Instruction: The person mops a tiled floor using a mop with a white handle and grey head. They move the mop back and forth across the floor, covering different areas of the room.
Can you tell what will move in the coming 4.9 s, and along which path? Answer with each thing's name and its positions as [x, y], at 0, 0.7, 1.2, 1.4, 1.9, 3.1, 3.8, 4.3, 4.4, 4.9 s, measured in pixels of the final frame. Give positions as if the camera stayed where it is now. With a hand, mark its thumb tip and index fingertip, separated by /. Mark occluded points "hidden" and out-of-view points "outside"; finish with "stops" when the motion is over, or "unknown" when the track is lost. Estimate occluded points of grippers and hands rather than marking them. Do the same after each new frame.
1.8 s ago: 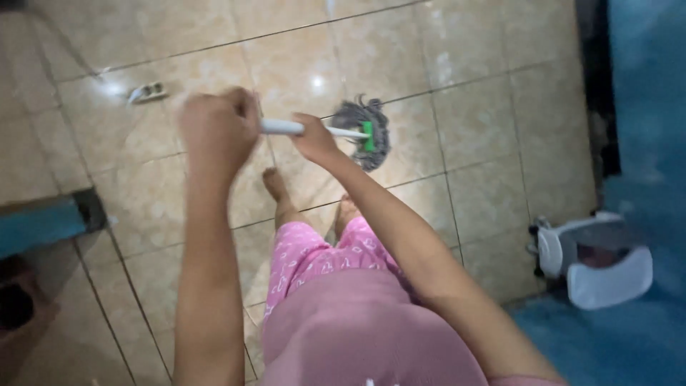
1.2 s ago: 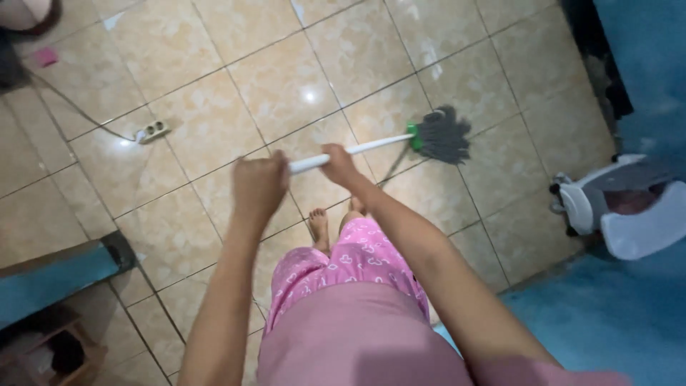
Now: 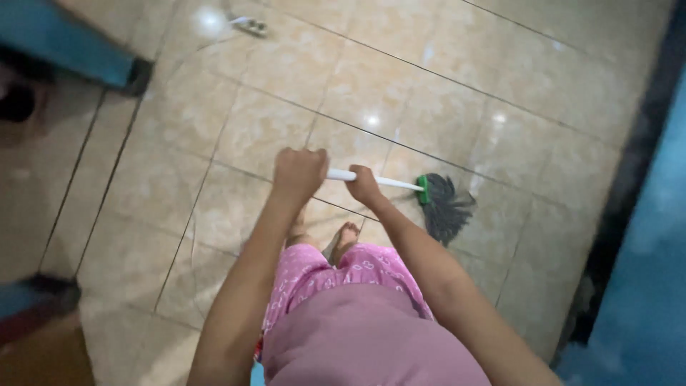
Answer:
mop with white handle and grey head: [388, 182] [282, 190] [197, 204] [91, 226] [151, 224] [177, 225] [79, 230] [40, 263] [52, 261] [81, 203]
left hand: [318, 159]/[316, 164] [191, 211]/[200, 228] [72, 240]/[80, 253] outside [16, 248]/[37, 255] [42, 238]/[46, 253] outside outside outside/[0, 356] [15, 292]/[35, 288]
right hand: [346, 178]/[347, 177] [254, 204]/[253, 203] [180, 215]/[182, 212] [95, 245]/[97, 243] [145, 222]/[152, 219] [162, 220]/[168, 218] [96, 242]/[103, 240] [87, 278]/[93, 275] [100, 286]/[104, 279] [131, 228]/[133, 226]

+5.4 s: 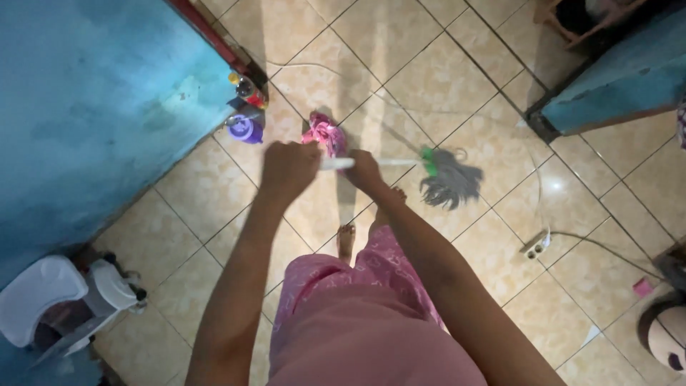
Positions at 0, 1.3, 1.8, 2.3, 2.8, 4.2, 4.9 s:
mop with white handle and grey head: [390, 162] [457, 255] [473, 280] [382, 320] outside outside outside
left hand: [314, 154]/[310, 160] [425, 302]/[410, 303] [422, 299]/[413, 300] [308, 361]/[302, 364] outside outside outside
right hand: [345, 169]/[347, 158] [398, 262]/[388, 250] [414, 269]/[409, 257] [335, 301]/[336, 284] [339, 368]/[338, 352] outside outside

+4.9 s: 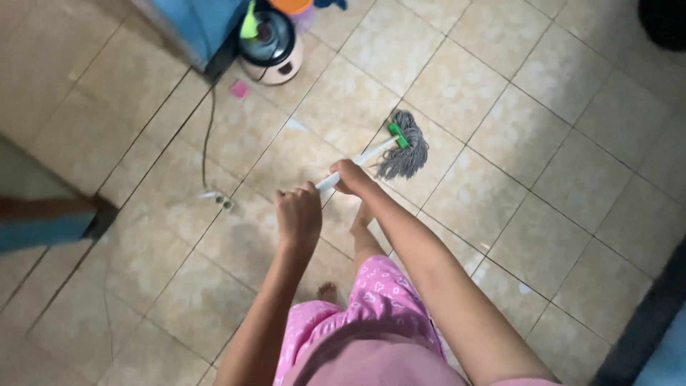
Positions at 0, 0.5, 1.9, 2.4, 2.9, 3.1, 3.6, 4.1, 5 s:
mop with white handle and grey head: [366, 158] [480, 85] [462, 351] outside outside outside outside outside outside
left hand: [312, 196]/[308, 199] [449, 73]/[437, 82] [500, 298]/[489, 289] [519, 384]/[516, 377] outside/[602, 385] outside outside/[674, 380] outside outside
right hand: [332, 183]/[329, 181] [424, 91]/[429, 104] [450, 297]/[451, 295] [467, 355]/[464, 355] [528, 351]/[530, 344] [502, 381]/[501, 377] [558, 350]/[557, 345] [675, 352]/[670, 346] outside

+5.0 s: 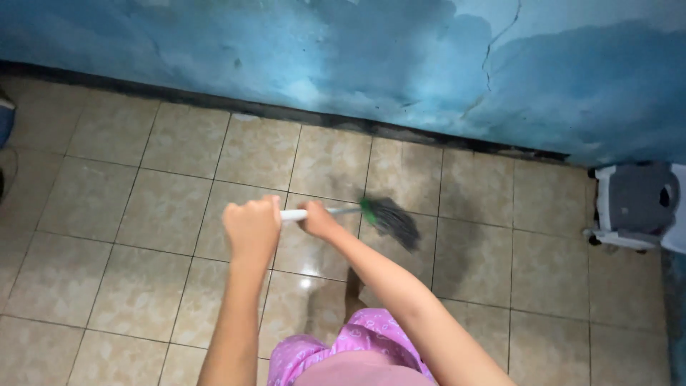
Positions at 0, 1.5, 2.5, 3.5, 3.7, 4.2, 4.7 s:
mop with white handle and grey head: [338, 211] [220, 116] [530, 171] [248, 192] [289, 200] [499, 264] [487, 296]
left hand: [273, 202]/[268, 217] [124, 114]/[119, 128] [482, 176]/[481, 176] [183, 220]/[179, 237] [208, 213]/[202, 225] [467, 258]/[459, 259] [439, 285]/[433, 283]
right hand: [301, 221]/[296, 218] [181, 147]/[182, 144] [489, 167]/[481, 173] [218, 227]/[218, 228] [244, 228]/[248, 222] [453, 262]/[457, 263] [434, 284]/[438, 284]

